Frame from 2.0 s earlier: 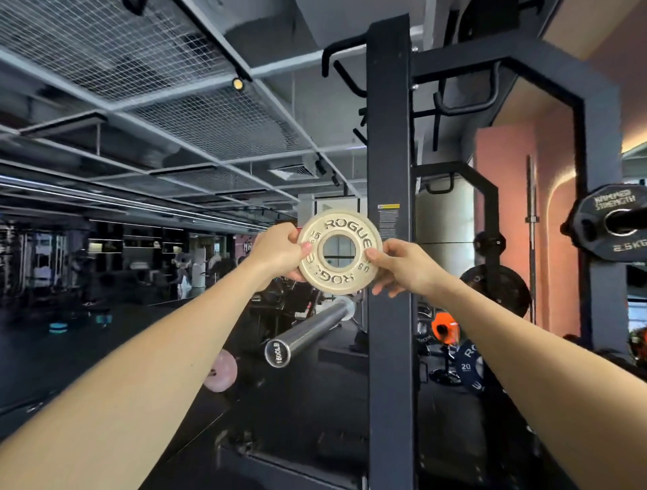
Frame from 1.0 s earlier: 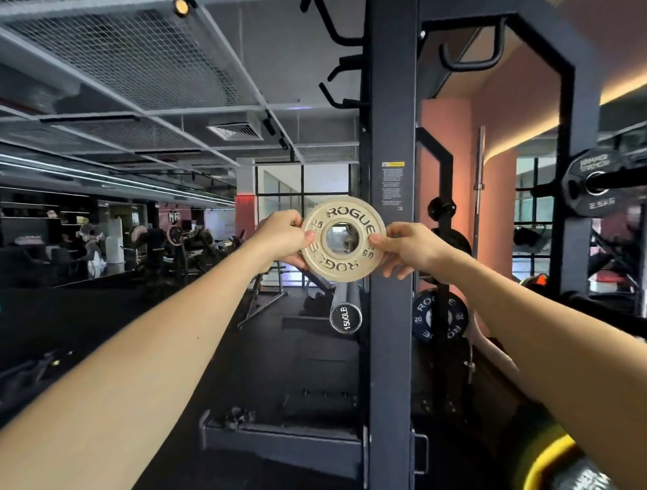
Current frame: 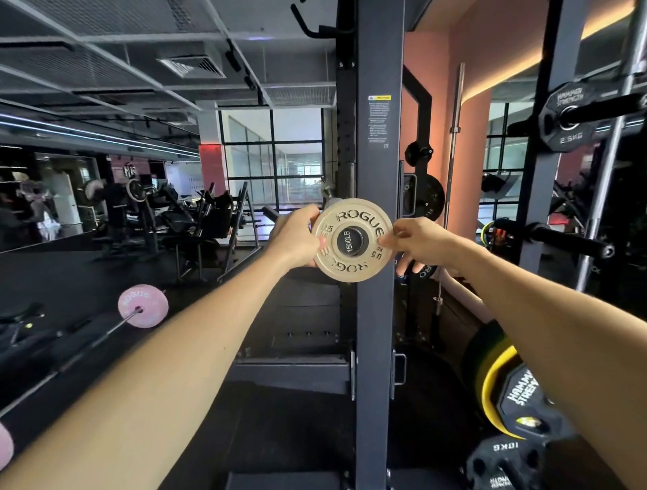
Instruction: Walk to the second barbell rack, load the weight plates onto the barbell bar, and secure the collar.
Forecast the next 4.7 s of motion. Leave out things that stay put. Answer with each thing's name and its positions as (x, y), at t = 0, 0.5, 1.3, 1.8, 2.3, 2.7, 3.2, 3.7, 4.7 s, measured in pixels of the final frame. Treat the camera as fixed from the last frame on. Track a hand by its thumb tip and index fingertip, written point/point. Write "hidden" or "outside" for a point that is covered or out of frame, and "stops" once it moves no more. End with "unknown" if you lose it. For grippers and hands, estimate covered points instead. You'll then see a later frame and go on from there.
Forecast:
small cream Rogue weight plate: (351, 240) (347, 240) (339, 215) (336, 210) stops
black barbell collar clamp: (244, 353) (244, 353) (244, 353) (244, 353) (244, 353) (244, 353) (244, 353) (244, 353) (218, 321)
left hand: (318, 239)/(324, 226) (316, 236)/(320, 223) (316, 216)/(321, 211) (316, 209)/(321, 205) (313, 220)/(304, 218) (247, 236)/(239, 230) (189, 256)/(182, 250) (217, 305)/(212, 302) (212, 330)/(211, 326)
right hand: (379, 240)/(384, 245) (371, 240)/(378, 247) (354, 214)/(360, 221) (349, 211)/(355, 216) (348, 233)/(349, 237) (275, 246)/(285, 238) (218, 260)/(229, 248) (237, 309)/(242, 303) (231, 320)/(234, 321)

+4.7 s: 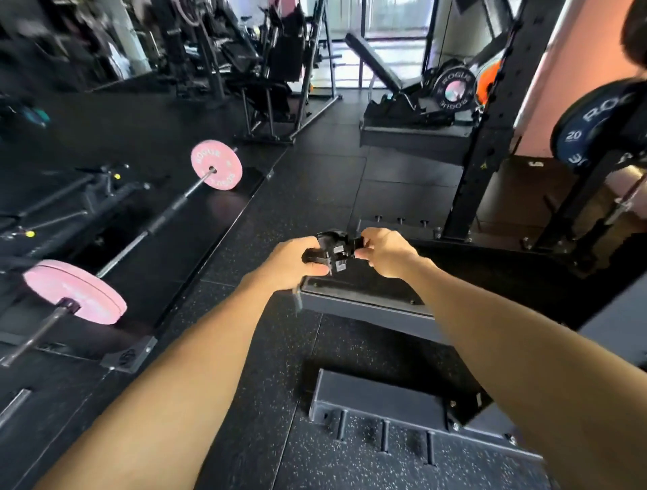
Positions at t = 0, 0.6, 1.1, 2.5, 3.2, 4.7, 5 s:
black barbell collar clamp: (334, 252) (424, 179) hidden hidden hidden hidden hidden
right hand: (358, 251)/(362, 251) outside/(607, 113) unknown

